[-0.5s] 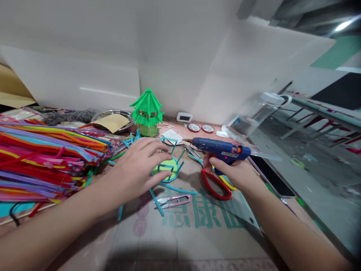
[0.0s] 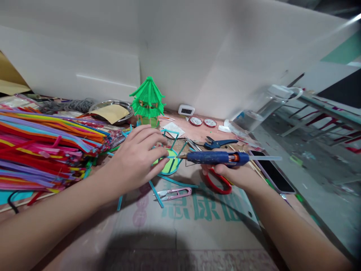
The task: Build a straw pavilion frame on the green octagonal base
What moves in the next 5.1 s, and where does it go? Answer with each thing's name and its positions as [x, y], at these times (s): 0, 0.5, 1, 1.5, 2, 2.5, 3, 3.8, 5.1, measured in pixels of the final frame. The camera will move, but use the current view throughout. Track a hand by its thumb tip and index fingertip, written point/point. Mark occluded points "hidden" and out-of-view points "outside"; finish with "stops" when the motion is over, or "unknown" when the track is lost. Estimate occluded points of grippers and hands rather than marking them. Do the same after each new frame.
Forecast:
blue hot glue gun: [225, 149] [220, 154] [216, 160] [217, 159] [217, 159] [227, 155] [200, 112] [190, 122] [190, 122]
left hand: [167, 158]/[168, 156] [167, 157]/[167, 157] [167, 157]/[167, 157] [166, 157]/[166, 157] [167, 157]/[166, 157] [167, 157]/[168, 158] [146, 131]/[152, 126] [167, 159]/[170, 141] [168, 159]/[176, 158]

